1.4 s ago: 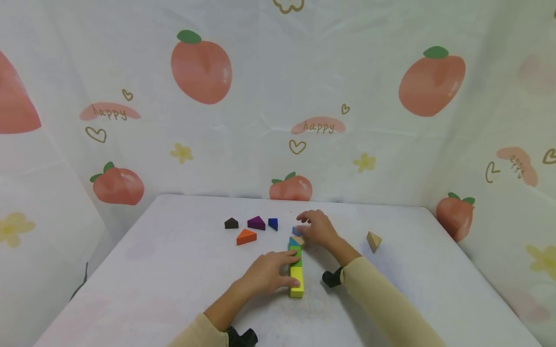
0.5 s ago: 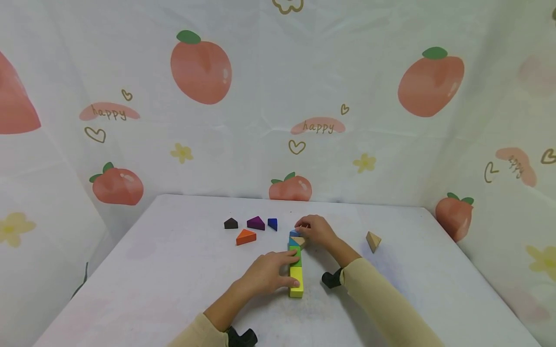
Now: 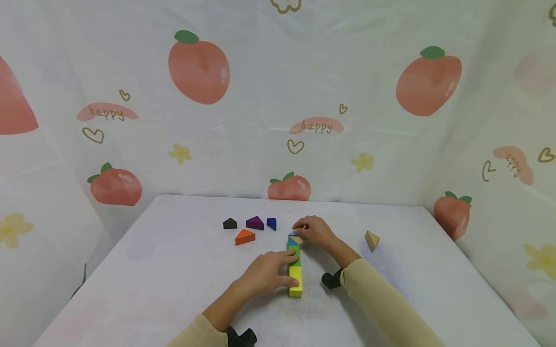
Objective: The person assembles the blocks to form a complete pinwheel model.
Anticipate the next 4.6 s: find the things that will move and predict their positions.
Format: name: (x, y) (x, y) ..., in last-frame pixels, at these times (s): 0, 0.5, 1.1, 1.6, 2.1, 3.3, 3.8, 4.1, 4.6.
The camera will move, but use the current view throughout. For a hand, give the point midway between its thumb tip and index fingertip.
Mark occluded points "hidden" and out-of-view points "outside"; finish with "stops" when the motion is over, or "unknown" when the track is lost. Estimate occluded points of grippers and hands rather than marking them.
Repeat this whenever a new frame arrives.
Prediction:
right hand: (291, 232) (291, 233) (292, 232) (304, 225) (325, 225) (372, 239) (373, 239) (372, 240) (369, 235)

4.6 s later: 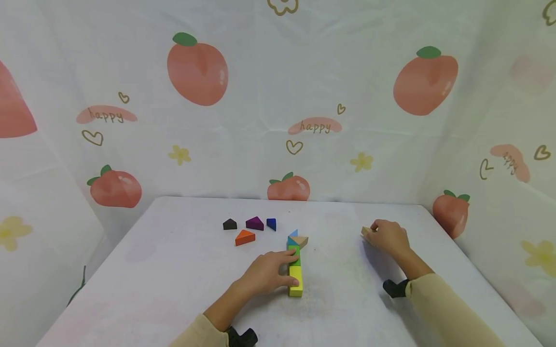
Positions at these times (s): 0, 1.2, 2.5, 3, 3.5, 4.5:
natural wood triangular block: (366, 232) (335, 218) (306, 224) (305, 224) (303, 226) (292, 224)
right hand: (368, 235) (336, 217) (304, 225) (307, 221) (304, 223) (295, 225)

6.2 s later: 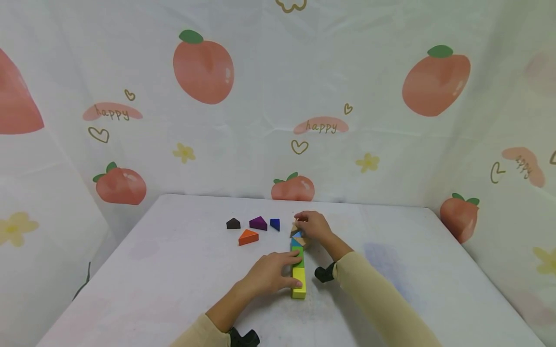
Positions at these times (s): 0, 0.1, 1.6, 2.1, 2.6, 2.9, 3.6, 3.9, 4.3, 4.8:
right hand: (292, 221) (293, 222) (294, 229) (301, 228) (292, 226) (289, 226) (295, 224) (305, 229) (305, 246) (297, 262)

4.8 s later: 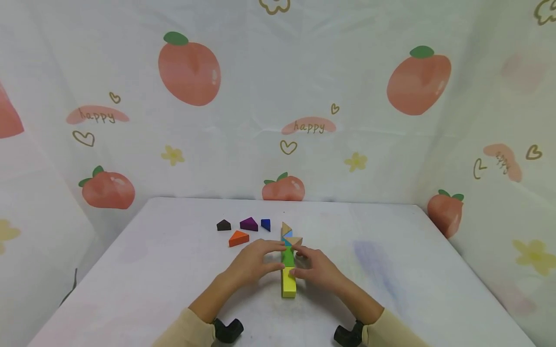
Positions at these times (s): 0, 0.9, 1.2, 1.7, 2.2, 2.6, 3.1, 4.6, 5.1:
dark blue triangular block: (266, 224) (266, 224) (266, 223) (267, 224) (270, 228) (273, 231) (276, 234) stops
left hand: (283, 260) (269, 225) (268, 224) (266, 224) (268, 227) (270, 231) (271, 235) (270, 231) (257, 226)

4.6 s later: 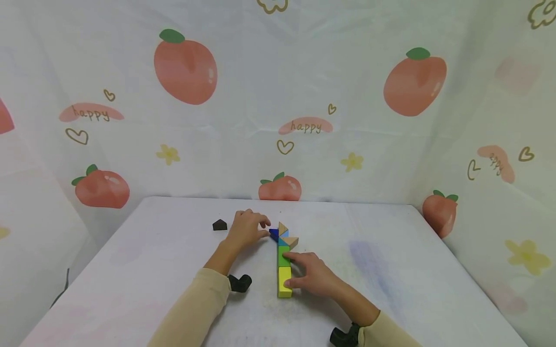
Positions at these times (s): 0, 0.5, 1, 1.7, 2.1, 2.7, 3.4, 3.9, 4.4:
purple triangular block: hidden (247, 223) (246, 224) (249, 221) (254, 218) (264, 229) (266, 238) stops
left hand: (267, 231) (253, 226) (248, 225) (248, 220) (254, 218) (265, 230) (266, 238) (267, 234) (269, 234)

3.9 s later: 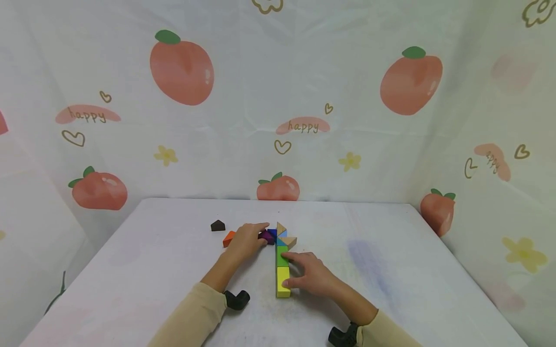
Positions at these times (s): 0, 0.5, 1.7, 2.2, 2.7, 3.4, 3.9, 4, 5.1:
dark brown triangular block: (218, 226) (218, 226) (218, 226) (218, 226) (218, 226) (219, 225) (227, 217) (230, 214) (261, 226)
left hand: (265, 235) (267, 234) (262, 225) (235, 216) (219, 221) (215, 224) (224, 216) (227, 215) (260, 228)

